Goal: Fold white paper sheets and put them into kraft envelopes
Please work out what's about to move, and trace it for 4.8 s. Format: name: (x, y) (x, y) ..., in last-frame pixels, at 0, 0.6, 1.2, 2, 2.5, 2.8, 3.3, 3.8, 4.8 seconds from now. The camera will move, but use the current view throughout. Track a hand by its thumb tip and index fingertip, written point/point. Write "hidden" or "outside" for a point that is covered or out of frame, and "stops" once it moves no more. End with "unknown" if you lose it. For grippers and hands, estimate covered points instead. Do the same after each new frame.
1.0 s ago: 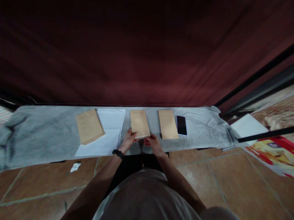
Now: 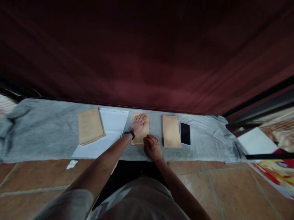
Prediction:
left hand: (146, 123)/(146, 117) (145, 138)/(148, 131) (138, 146)/(141, 141) (132, 144)/(139, 142) (139, 141)/(142, 136) (144, 131)/(146, 124) (147, 130)/(149, 123) (142, 148)/(144, 140) (138, 145)/(141, 141)
right hand: (147, 143)/(145, 139) (149, 143)/(146, 139) (147, 143)/(145, 139) (147, 143)/(145, 140) (146, 144)/(143, 138) (147, 143)/(144, 138) (147, 143)/(144, 139) (141, 138)/(138, 132) (141, 143)/(140, 135)

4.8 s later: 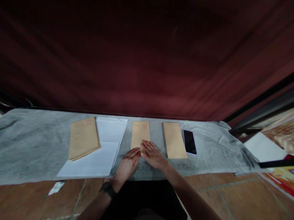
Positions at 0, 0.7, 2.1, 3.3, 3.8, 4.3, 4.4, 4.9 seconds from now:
left hand: (139, 157)/(142, 152) (138, 156)/(141, 153) (140, 167)/(144, 157) (135, 159)/(136, 153) (141, 150)/(138, 141) (142, 154)/(141, 147) unknown
right hand: (142, 154)/(140, 145) (145, 155)/(143, 155) (144, 167)/(143, 157) (143, 165)/(144, 156) (145, 155)/(144, 151) (143, 155)/(142, 158) (143, 157)/(140, 160) (141, 169)/(142, 156)

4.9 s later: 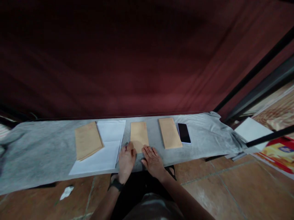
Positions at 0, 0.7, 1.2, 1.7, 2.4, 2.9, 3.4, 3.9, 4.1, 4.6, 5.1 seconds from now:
left hand: (134, 149)/(133, 143) (146, 130)/(146, 124) (145, 139)/(147, 133) (144, 161)/(144, 148) (140, 165)/(139, 153) (144, 149)/(146, 141) (146, 135)/(147, 128) (145, 143)/(146, 135) (143, 157)/(144, 147) (141, 160)/(138, 151) unknown
right hand: (142, 161)/(142, 150) (141, 161)/(142, 149) (142, 160)/(142, 150) (144, 160)/(143, 149) (144, 161)/(142, 152) (145, 160)/(144, 151) (145, 160)/(144, 151) (145, 159)/(144, 151) (146, 158)/(144, 151) (147, 156)/(149, 146) (148, 146)/(144, 144)

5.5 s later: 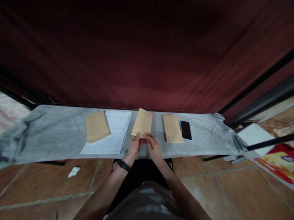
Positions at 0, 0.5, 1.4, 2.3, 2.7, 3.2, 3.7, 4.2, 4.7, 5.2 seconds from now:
kraft envelope: (142, 123) (143, 129) stops
left hand: (140, 133)/(143, 136) (143, 144)/(145, 146) (140, 153)/(140, 142) (150, 132)/(150, 125) (151, 126)/(151, 121) (147, 140)/(149, 134) (147, 152)/(148, 139) (144, 154)/(144, 140) (141, 153)/(144, 141) (141, 153)/(142, 141)
right hand: (148, 142)/(145, 135) (146, 150)/(144, 143) (142, 150)/(140, 142) (145, 150)/(144, 142) (145, 150)/(144, 143) (146, 150)/(145, 144) (146, 151)/(145, 143) (151, 150)/(149, 143) (142, 152)/(143, 143) (150, 151)/(149, 143)

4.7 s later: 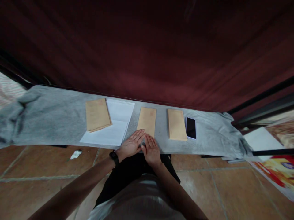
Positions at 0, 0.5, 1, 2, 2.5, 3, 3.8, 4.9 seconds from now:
kraft envelope: (147, 122) (146, 123) (147, 123) (148, 120) (153, 119) (150, 125) stops
left hand: (142, 146)/(146, 135) (142, 147)/(144, 135) (141, 146)/(142, 134) (142, 132)/(138, 123) (154, 137)/(150, 131) (144, 138)/(142, 129) (154, 142)/(155, 132) (154, 150)/(156, 141)
right hand: (143, 146)/(144, 137) (151, 146)/(152, 138) (143, 146)/(144, 137) (147, 139)/(148, 132) (154, 135)/(152, 139) (154, 141)/(150, 140) (153, 146)/(151, 137) (151, 128)/(150, 121)

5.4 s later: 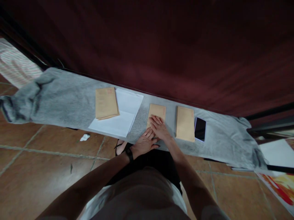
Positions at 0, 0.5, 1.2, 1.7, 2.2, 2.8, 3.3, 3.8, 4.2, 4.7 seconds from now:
left hand: (159, 147)/(161, 138) (158, 148)/(161, 137) (158, 147)/(161, 137) (158, 146)/(162, 137) (157, 145)/(158, 137) (152, 147)/(151, 135) (157, 142)/(158, 131) (161, 129)/(163, 121) (153, 128)/(153, 119) (146, 136)/(151, 132)
right hand: (152, 125)/(150, 119) (149, 121)/(147, 115) (151, 112)/(154, 106) (153, 116)/(155, 110) (155, 125)/(157, 118) (153, 145)/(154, 136) (154, 146)/(155, 136) (154, 144)/(154, 136) (154, 144)/(154, 136) (158, 143)/(157, 135)

